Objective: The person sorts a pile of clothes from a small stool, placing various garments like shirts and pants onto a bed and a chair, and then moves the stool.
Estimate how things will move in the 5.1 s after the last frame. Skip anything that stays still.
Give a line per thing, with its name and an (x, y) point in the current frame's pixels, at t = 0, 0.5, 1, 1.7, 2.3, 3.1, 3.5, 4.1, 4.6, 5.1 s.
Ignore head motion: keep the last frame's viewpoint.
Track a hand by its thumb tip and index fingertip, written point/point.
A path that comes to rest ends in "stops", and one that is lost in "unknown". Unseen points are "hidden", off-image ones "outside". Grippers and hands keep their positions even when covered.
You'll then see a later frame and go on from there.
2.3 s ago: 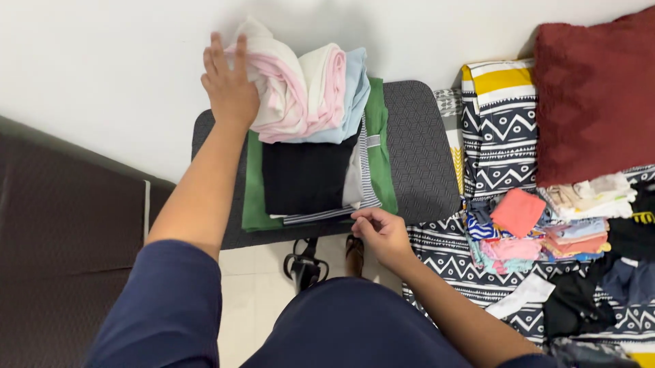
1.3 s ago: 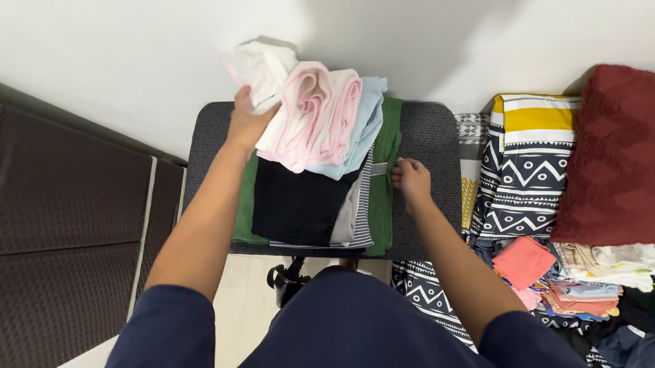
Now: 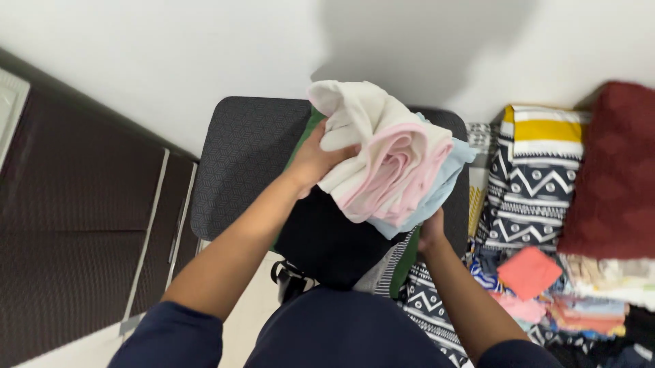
stack of folded clothes: (363, 194) (388, 284) outside outside outside outside stops
left hand: (359, 149)/(337, 116) (412, 265)/(416, 219) outside outside outside outside outside (389, 309)/(386, 302) (442, 263)/(460, 253) (454, 269)/(459, 270)
right hand: (428, 190)/(402, 180) (452, 346)/(427, 308) outside outside outside outside outside (418, 325)/(420, 330) (464, 291)/(465, 297) (435, 286)/(434, 283)

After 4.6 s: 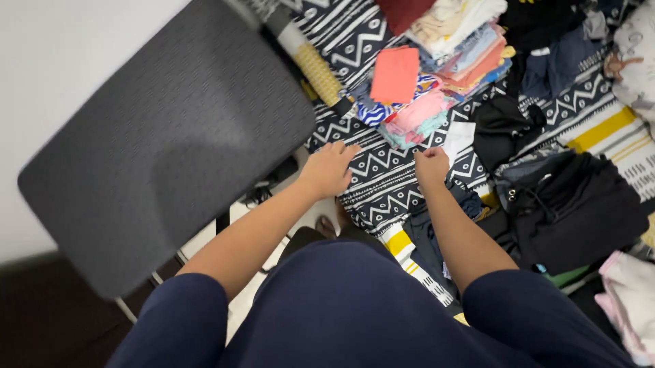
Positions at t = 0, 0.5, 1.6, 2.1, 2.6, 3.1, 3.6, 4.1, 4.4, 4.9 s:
small pink garment: hidden hidden (404, 144) (414, 183) (401, 159) (410, 165) (450, 205) (383, 138) (250, 161) (133, 241)
light blue floral garment: (425, 131) (425, 131) (425, 131) (425, 131) (423, 131) (427, 134) (416, 145) stops
left hand: (348, 173)/(356, 149) (388, 149)/(395, 144) (398, 119)/(415, 114) (402, 135)/(423, 110) (400, 130)/(418, 113) (403, 122)/(414, 114) (409, 147)/(417, 132) (385, 126)/(394, 109) (236, 158)/(239, 144) (117, 228)/(112, 241)
right hand: (418, 154)/(423, 158) (397, 170)/(397, 167) (405, 150)/(406, 149) (407, 197)/(419, 193) (409, 142)/(402, 150) (413, 150)/(415, 152) (450, 202)/(449, 204) (386, 158)/(396, 116) (285, 136)/(291, 108) (264, 103)/(276, 91)

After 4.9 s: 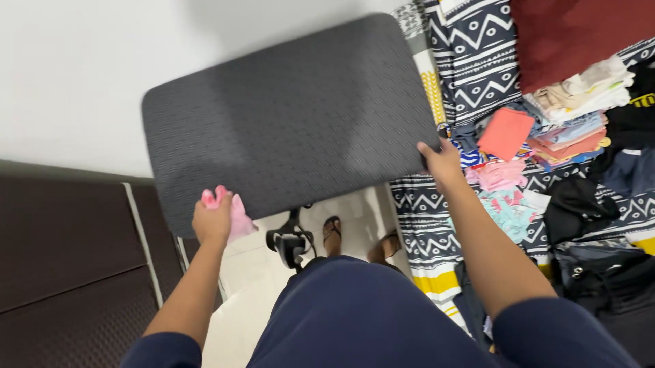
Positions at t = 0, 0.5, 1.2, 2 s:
dark grey padded board (stool): (292, 123) (316, 159) (346, 208) (360, 336)
small pink garment: (233, 212) (216, 212) (241, 194) (266, 268)
left hand: (229, 194)/(212, 202) (211, 194)/(185, 201) (255, 183)/(243, 173) (284, 266)/(274, 259)
right hand: (420, 145)/(427, 137) (424, 238)/(431, 236) (392, 351)/(379, 354) outside

